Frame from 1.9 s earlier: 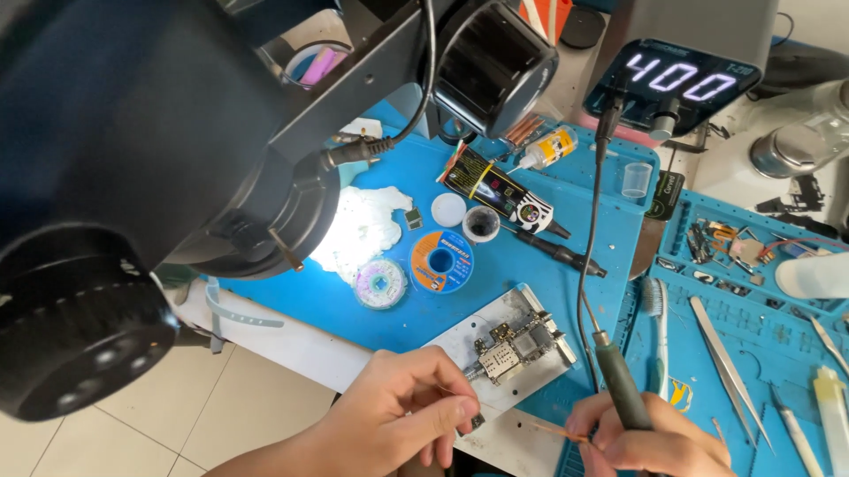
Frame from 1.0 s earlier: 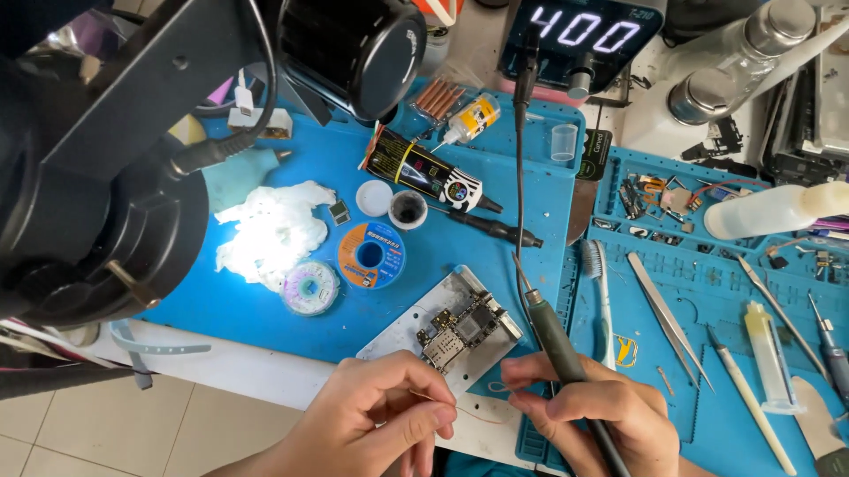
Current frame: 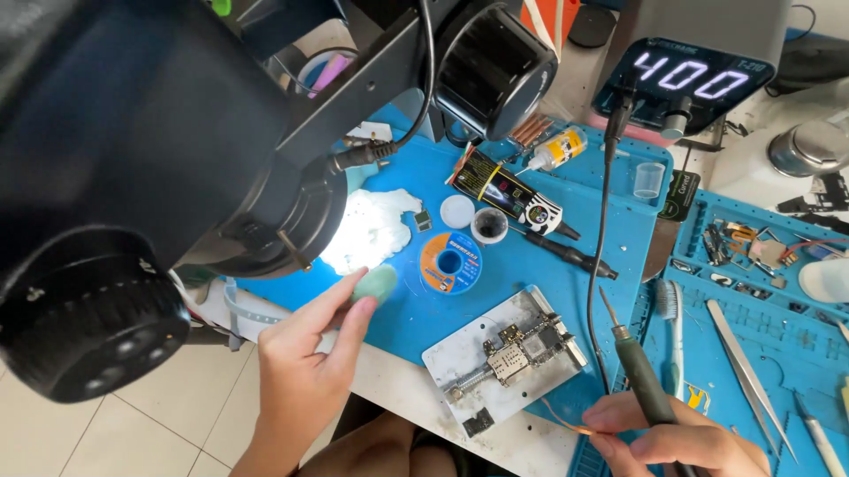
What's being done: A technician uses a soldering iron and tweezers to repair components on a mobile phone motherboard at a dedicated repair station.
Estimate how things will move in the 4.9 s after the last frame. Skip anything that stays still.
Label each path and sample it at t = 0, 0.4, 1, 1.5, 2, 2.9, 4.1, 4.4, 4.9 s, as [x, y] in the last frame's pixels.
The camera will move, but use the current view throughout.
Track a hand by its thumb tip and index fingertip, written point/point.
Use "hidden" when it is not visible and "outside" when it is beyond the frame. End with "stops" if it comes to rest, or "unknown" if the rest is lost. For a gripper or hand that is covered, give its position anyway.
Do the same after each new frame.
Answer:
soldering iron with dark green grip: [643, 380] [652, 380] [670, 366] [718, 350] [712, 370] [716, 377] [675, 361] [724, 388] [590, 465]
copper desoldering braid strip: [564, 420] [567, 415] [598, 409] [630, 374] [630, 407] [634, 422] hidden hidden [525, 374]
left hand: [369, 309]/[361, 272] [363, 310]/[359, 273] [574, 429]/[604, 370] [582, 391]/[613, 377] [570, 353]/[598, 360] [624, 431]/[634, 426] [536, 403]/[550, 391] [494, 395]/[503, 378] [510, 390]/[516, 379]
right hand: [606, 439]/[625, 444] [609, 437]/[634, 437] [630, 437]/[678, 434] [666, 421]/[725, 417] [674, 445]/[724, 447] [654, 464]/[711, 450] [652, 422]/[668, 430] [733, 472]/[717, 452] outside

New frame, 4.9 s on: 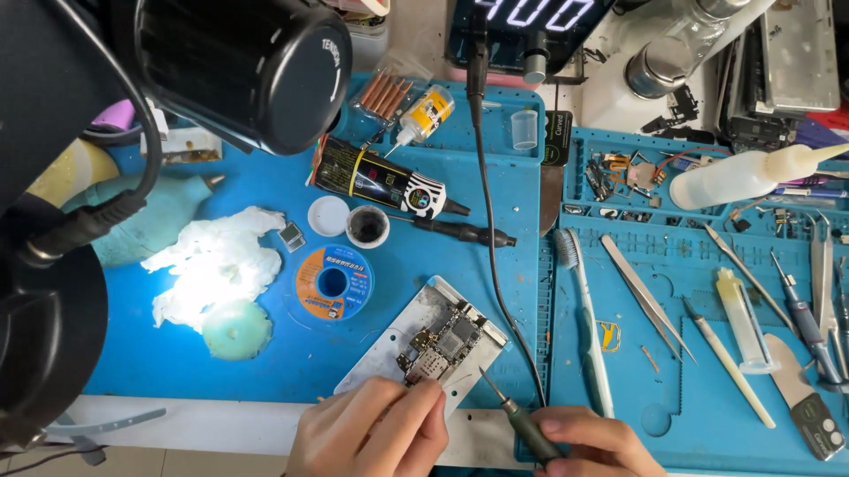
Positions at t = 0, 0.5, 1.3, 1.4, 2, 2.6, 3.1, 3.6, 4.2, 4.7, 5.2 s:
soldering iron with dark green grip: [533, 437] [533, 431] [531, 422] [530, 422] [527, 420] [524, 423] stops
right hand: outside/[540, 458] [563, 459]/[558, 450] [539, 455]/[564, 440] [536, 454]/[561, 440] [534, 453]/[551, 433] [533, 459]/[540, 439] [548, 460]/[537, 442] stops

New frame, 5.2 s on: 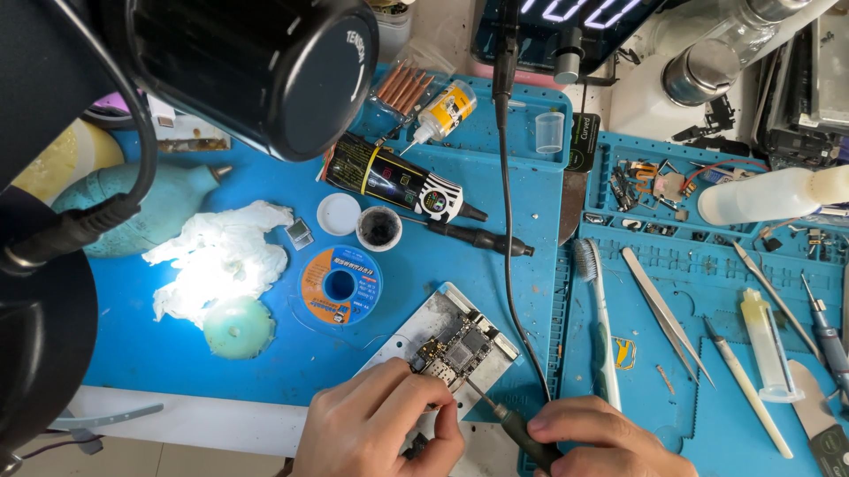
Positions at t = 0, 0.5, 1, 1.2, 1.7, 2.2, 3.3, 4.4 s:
soldering iron with dark green grip: [527, 437] [549, 442] [545, 438] [539, 441] [532, 436] [532, 432] [532, 441] [554, 450]
right hand: outside/[544, 466] outside/[575, 466] [552, 474]/[576, 462] outside/[565, 465] [539, 470]/[556, 458] [542, 465]/[556, 457] [536, 472]/[550, 466] outside/[580, 474]

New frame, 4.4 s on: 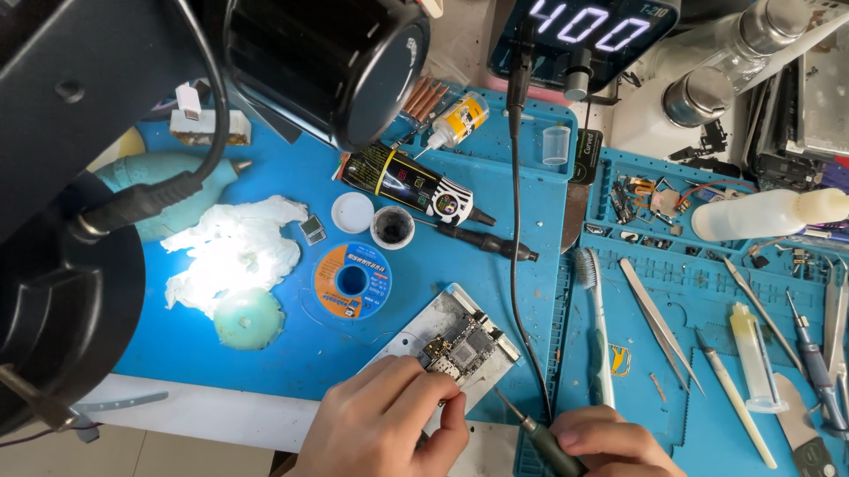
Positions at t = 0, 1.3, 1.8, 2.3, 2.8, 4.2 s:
soldering iron with dark green grip: [552, 449] [523, 445] stops
right hand: outside/[577, 473] outside/[531, 443] outside/[533, 471] [548, 476]/[529, 434] [547, 475]/[531, 435] [542, 476]/[526, 442]

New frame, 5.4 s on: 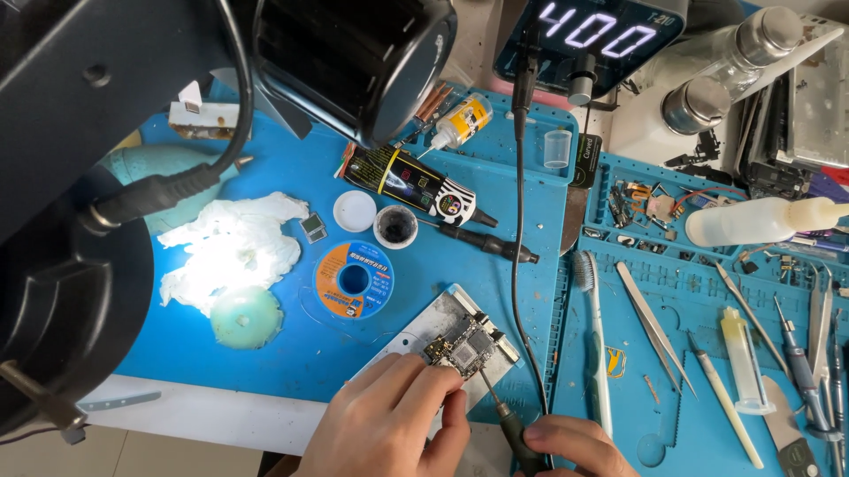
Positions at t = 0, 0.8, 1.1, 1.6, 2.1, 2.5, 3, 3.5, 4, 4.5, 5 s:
soldering iron with dark green grip: [517, 440] [519, 440] [518, 437] [519, 436] [522, 434] [516, 442] [513, 449] [541, 456] [563, 436] [549, 455] [549, 436]
copper desoldering braid strip: [470, 374] [471, 374] [473, 372] [474, 372] [473, 372] [469, 377] [462, 384] [452, 397] [469, 386] [437, 390] [472, 381]
left hand: [455, 398]/[456, 390] [457, 396]/[457, 392] [459, 393]/[459, 392] [461, 391]/[461, 391] [460, 394]/[457, 395] [451, 402]/[452, 408] [446, 417]/[450, 405] [443, 417]/[440, 408] [460, 407]/[459, 400] [429, 398]/[425, 392] [463, 401]/[467, 403]
right hand: [539, 475]/[531, 431] outside/[523, 442] [536, 476]/[528, 434] outside/[526, 472] outside/[532, 472] [541, 476]/[525, 438] outside/[521, 440] [567, 476]/[560, 448] [549, 455]/[580, 460] outside [538, 469]/[556, 467]

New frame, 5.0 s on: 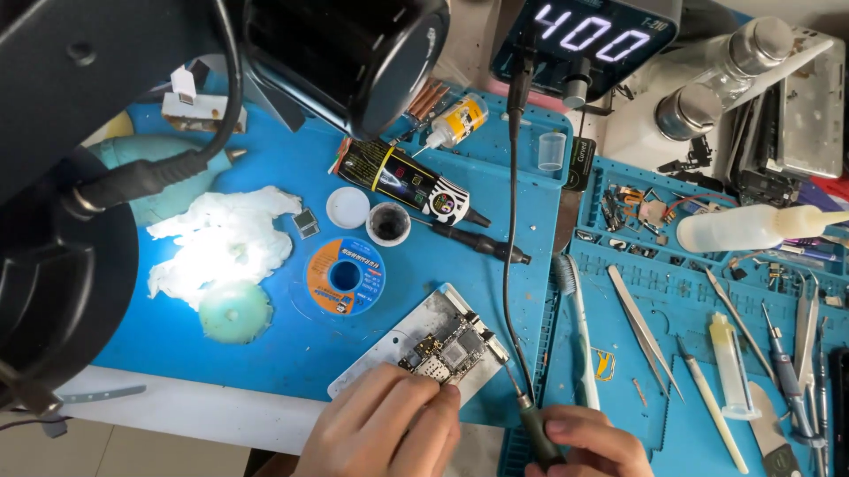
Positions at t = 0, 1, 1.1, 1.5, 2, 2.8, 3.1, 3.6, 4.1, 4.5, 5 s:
soldering iron with dark green grip: [539, 437] [529, 442] [529, 441] [524, 438] [524, 438] [519, 434] stops
right hand: [527, 471]/[546, 469] [535, 469]/[545, 431] [542, 467]/[543, 432] [515, 472]/[526, 436] [519, 476]/[532, 430] outside/[523, 471] outside/[525, 467] [510, 476]/[522, 465] outside/[518, 461] outside/[519, 457] [532, 464]/[529, 424]

